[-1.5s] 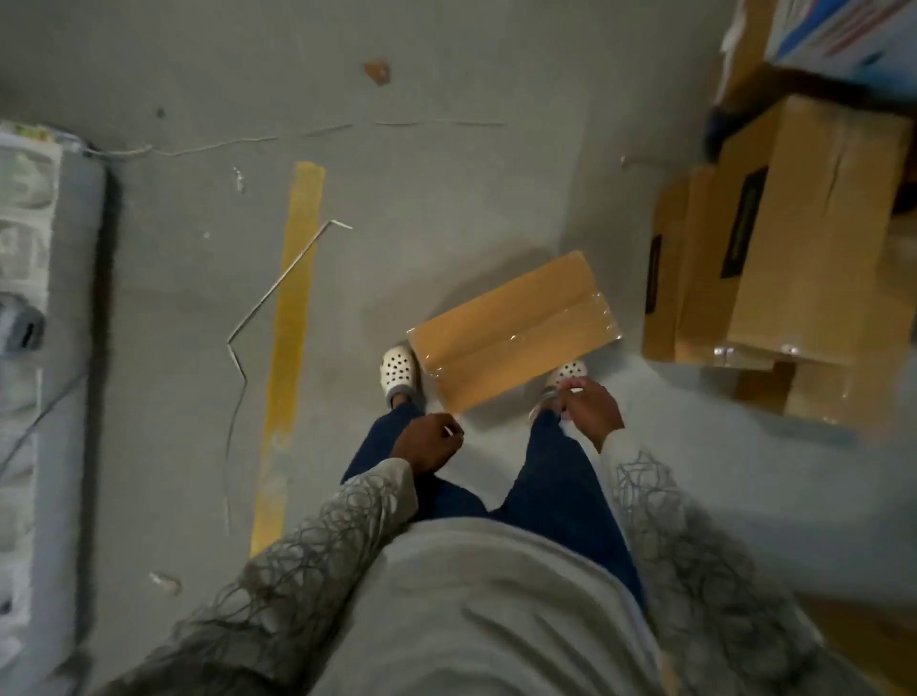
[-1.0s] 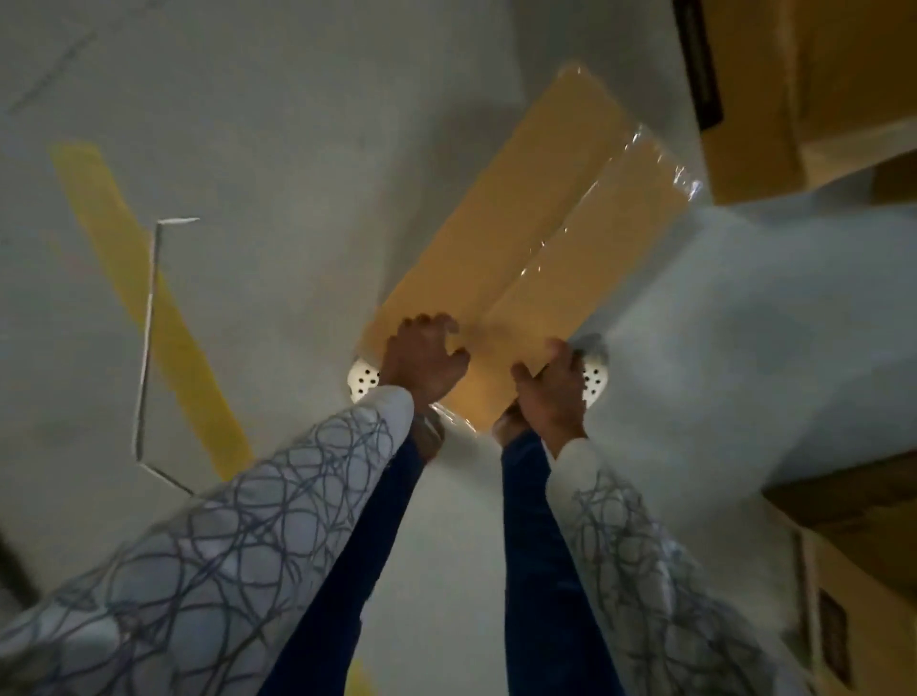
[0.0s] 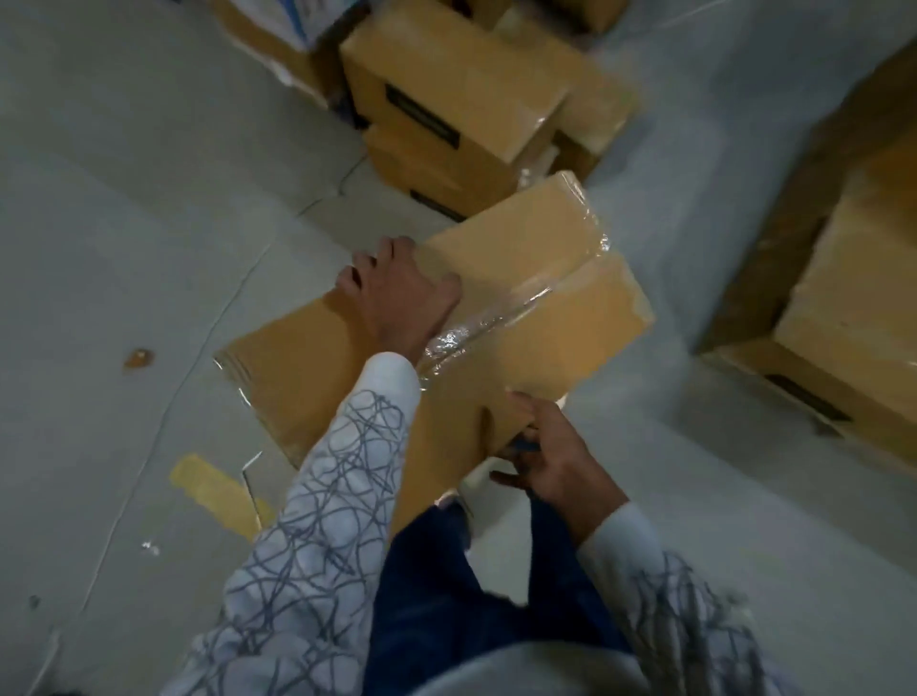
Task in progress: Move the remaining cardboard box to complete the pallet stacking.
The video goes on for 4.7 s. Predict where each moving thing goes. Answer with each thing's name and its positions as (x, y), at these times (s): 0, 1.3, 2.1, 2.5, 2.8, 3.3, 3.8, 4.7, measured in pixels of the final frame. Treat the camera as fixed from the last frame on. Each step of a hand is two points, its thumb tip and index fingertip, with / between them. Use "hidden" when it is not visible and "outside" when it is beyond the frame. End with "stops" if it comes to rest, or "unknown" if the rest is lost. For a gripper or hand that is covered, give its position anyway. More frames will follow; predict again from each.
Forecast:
cardboard box with shiny clear tape: (437, 344) outside outside outside outside outside stops
left hand: (452, 274)/(413, 251) outside outside outside outside outside outside outside
right hand: (496, 388)/(512, 406) outside/(863, 264) outside outside outside outside outside outside

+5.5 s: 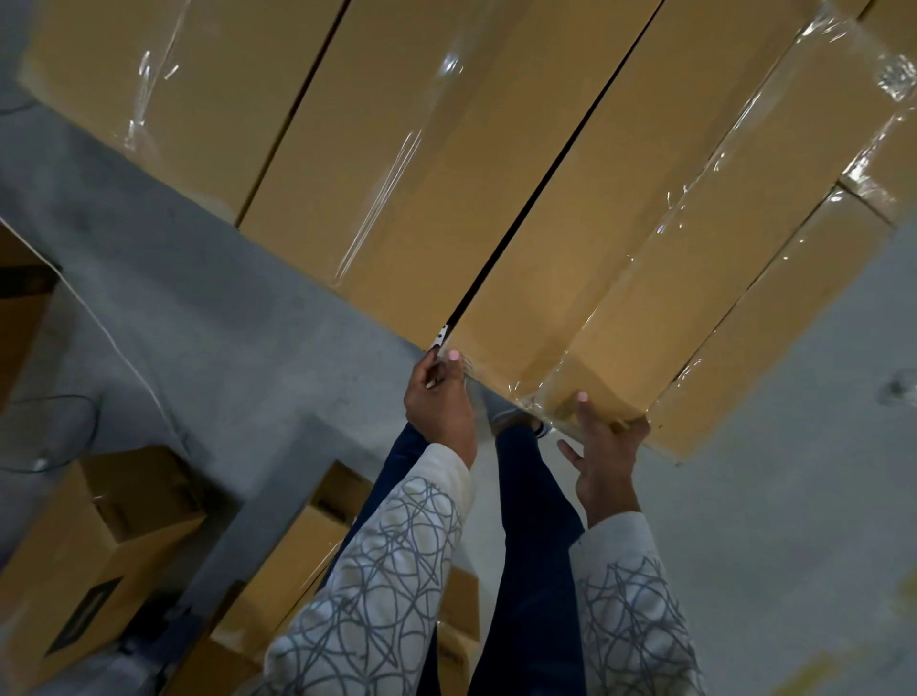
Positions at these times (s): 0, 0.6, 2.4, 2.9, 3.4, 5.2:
cardboard box with shiny clear tape: (666, 215) (664, 218) hidden hidden (641, 241) hidden

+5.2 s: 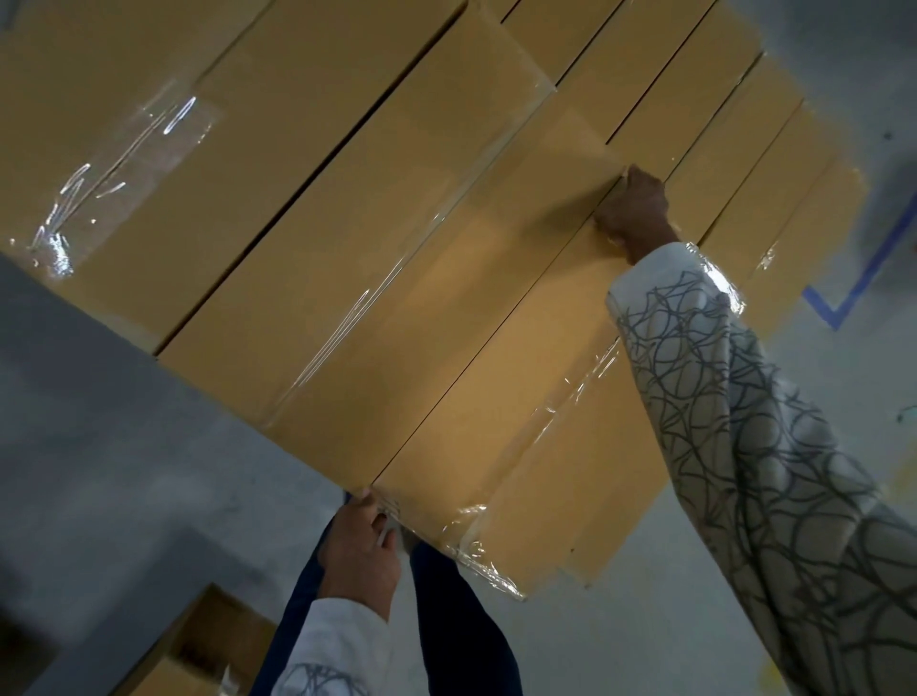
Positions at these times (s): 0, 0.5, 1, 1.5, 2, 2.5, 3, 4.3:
cardboard box with shiny clear tape: hidden (568, 387) (579, 380) (590, 383) (568, 396) stops

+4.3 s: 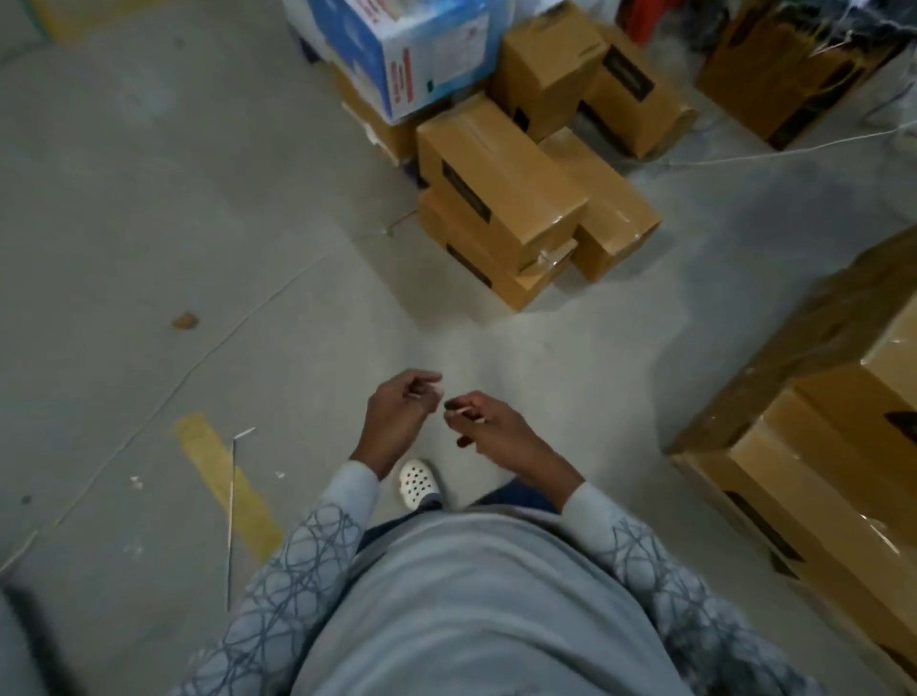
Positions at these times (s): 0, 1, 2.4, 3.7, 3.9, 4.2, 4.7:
cardboard box with dark center seam: (499, 179) (499, 179) (504, 210) (731, 314) (795, 365) (841, 428) (829, 491)
left hand: (437, 393)/(444, 381) (447, 143)/(450, 145) (475, 152)/(477, 162) (885, 209)/(905, 185) outside outside outside
right hand: (446, 416)/(445, 412) (505, 125)/(503, 127) (517, 132)/(545, 130) (813, 276)/(775, 353) (895, 328)/(827, 392) outside/(898, 459) outside

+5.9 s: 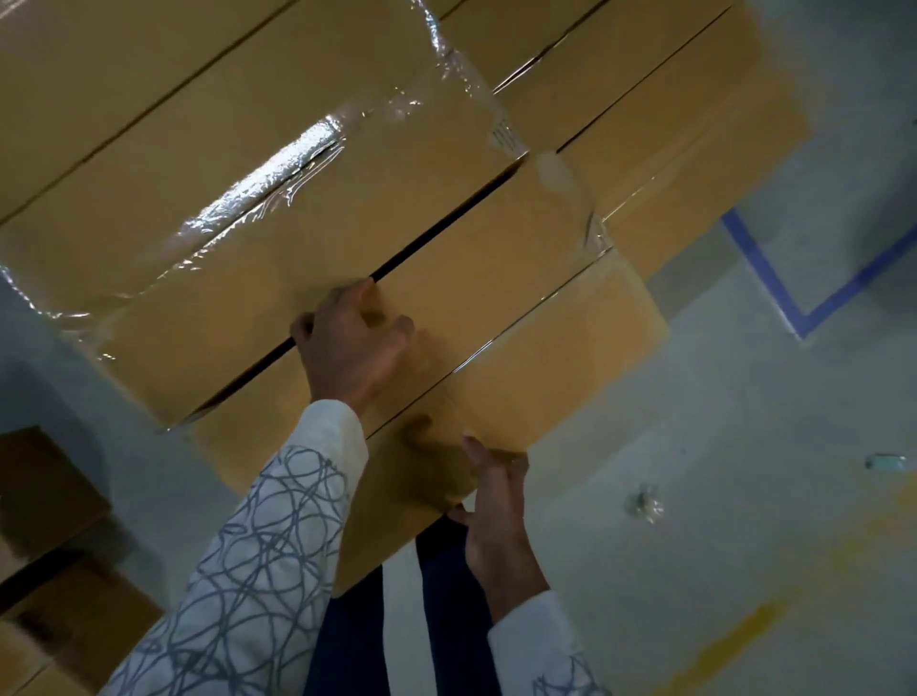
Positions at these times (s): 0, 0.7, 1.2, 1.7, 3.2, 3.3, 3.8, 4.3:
cardboard box with dark center seam: (437, 376) (446, 368) (422, 378) (423, 378) (421, 379) (421, 377) (410, 388) (405, 386)
left hand: (403, 315)/(369, 276) (341, 416)/(297, 379) (257, 417)/(189, 459) (262, 411)/(205, 438) (218, 426)/(177, 426) (211, 427)/(173, 426) (214, 415)/(170, 428) (211, 417)/(162, 431)
right hand: (460, 434)/(502, 428) (425, 433)/(499, 386) (439, 263)/(499, 202) (461, 245)/(561, 158) (480, 237)/(534, 150) (477, 235)/(532, 152) (473, 234)/(534, 150) (474, 220)/(531, 148)

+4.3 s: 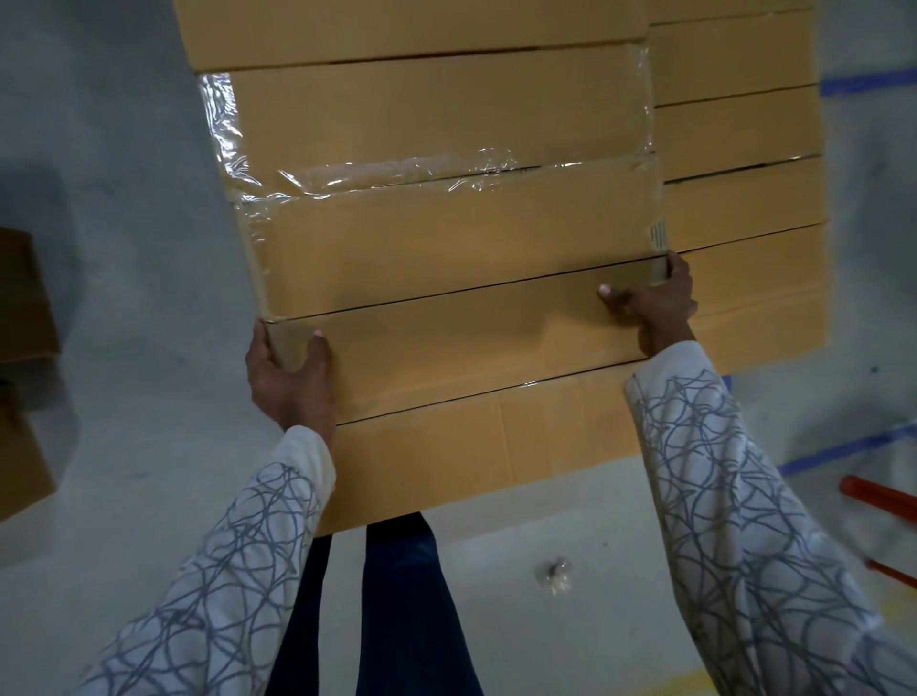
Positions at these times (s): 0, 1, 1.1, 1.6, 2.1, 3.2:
cardboard box with dark center seam: (484, 387) (479, 425) (479, 425) (484, 435) (483, 397) (438, 383)
left hand: (317, 333)/(259, 321) (239, 495)/(203, 432) (240, 558)/(201, 481) outside/(461, 658) (622, 633)/(603, 531) (624, 447)/(615, 362)
right hand: (600, 285)/(667, 255) (318, 567)/(364, 503) (330, 596)/(375, 530) outside (675, 637)/(729, 574) (649, 452)/(667, 364)

